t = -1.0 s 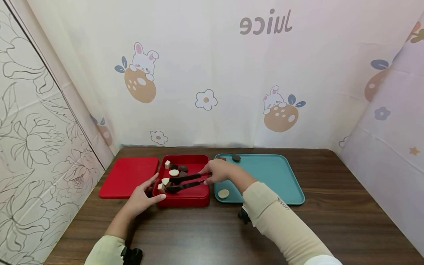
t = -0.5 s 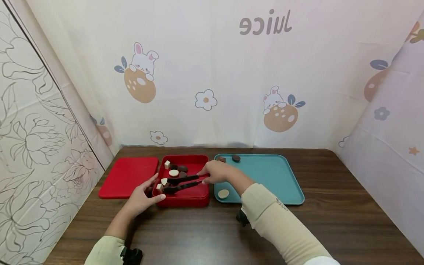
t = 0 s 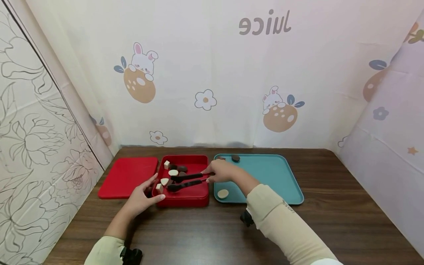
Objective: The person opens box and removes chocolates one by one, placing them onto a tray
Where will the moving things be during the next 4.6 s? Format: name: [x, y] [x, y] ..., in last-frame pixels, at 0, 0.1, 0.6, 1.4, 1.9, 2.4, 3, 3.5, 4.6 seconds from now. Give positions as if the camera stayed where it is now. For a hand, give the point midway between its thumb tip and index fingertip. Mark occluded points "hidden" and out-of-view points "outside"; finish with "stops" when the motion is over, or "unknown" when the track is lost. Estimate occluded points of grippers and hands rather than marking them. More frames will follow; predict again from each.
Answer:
black tongs: [193, 180] [193, 179] [198, 179] [208, 176] [219, 174] [230, 175] [246, 179] [256, 181] [264, 182]
brown rectangular chocolate: [170, 183] [170, 182] [175, 181] [183, 174] [191, 169] [202, 168] [217, 170] [229, 170] [240, 172]
right hand: [210, 179] [210, 179] [216, 179] [229, 178] [239, 178] [250, 180] [266, 185] [276, 187] [284, 188]

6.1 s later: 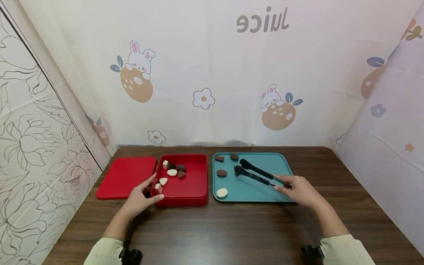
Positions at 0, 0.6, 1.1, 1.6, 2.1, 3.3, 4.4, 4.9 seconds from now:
black tongs: [262, 177] [253, 179] [243, 177] [231, 175] [218, 174] [185, 182] stops
right hand: [281, 182] [272, 185] [263, 182] [250, 177] [236, 174] [203, 180] stops

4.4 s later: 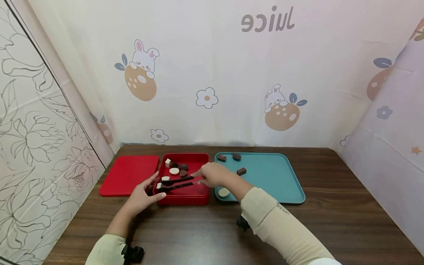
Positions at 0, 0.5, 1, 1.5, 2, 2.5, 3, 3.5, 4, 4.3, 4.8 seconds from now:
black tongs: [185, 182] [187, 181] [191, 180] [198, 177] [206, 176] [218, 176] [231, 176] [248, 179] [264, 184] [271, 187] [277, 192]
white rectangular chocolate: [160, 185] [161, 184] [164, 180] [171, 175] [178, 170] [190, 168] [204, 166] [220, 165] [233, 172] [240, 178] [246, 185]
right hand: [201, 182] [204, 181] [210, 180] [217, 180] [226, 179] [239, 181] [254, 187] [268, 185] [284, 191] [292, 192] [299, 197]

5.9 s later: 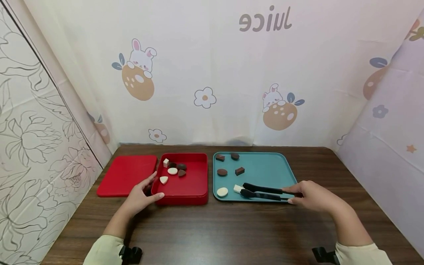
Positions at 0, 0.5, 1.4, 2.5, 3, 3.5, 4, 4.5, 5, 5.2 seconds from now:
black tongs: [271, 193] [269, 189] [256, 183] [235, 169] [226, 171] [213, 170] [206, 169] [203, 169] stops
right hand: [291, 198] [289, 194] [276, 188] [256, 173] [246, 172] [231, 169] [224, 169] [218, 169] [214, 170] [215, 170]

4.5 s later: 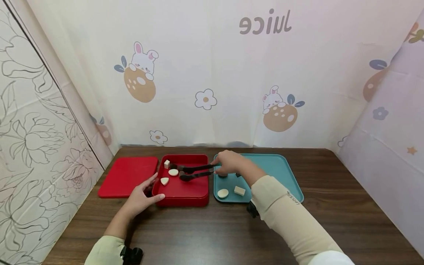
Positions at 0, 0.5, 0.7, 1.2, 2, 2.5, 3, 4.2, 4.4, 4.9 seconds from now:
black tongs: [203, 171] [201, 171] [201, 171] [201, 172] [203, 172] [205, 172] [209, 173] [233, 175] [239, 174] [249, 173]
brown heart-shaped chocolate: [182, 174] [182, 174] [181, 174] [181, 174] [180, 172] [182, 170] [185, 169] [208, 165] [213, 163] [224, 160]
right hand: [219, 170] [215, 171] [215, 171] [216, 173] [220, 174] [223, 174] [229, 176] [253, 181] [257, 181] [267, 181]

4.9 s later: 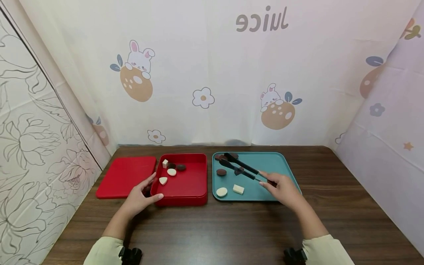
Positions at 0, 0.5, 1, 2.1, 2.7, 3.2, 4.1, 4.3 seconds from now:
black tongs: [247, 171] [258, 171] [265, 168] [270, 168] [270, 167] [264, 164] [244, 170] [240, 170]
brown heart-shaped chocolate: [223, 158] [234, 157] [245, 154] [252, 156] stops
right hand: [266, 179] [276, 179] [282, 177] [284, 176] [285, 175] [281, 172] [262, 176] [257, 175]

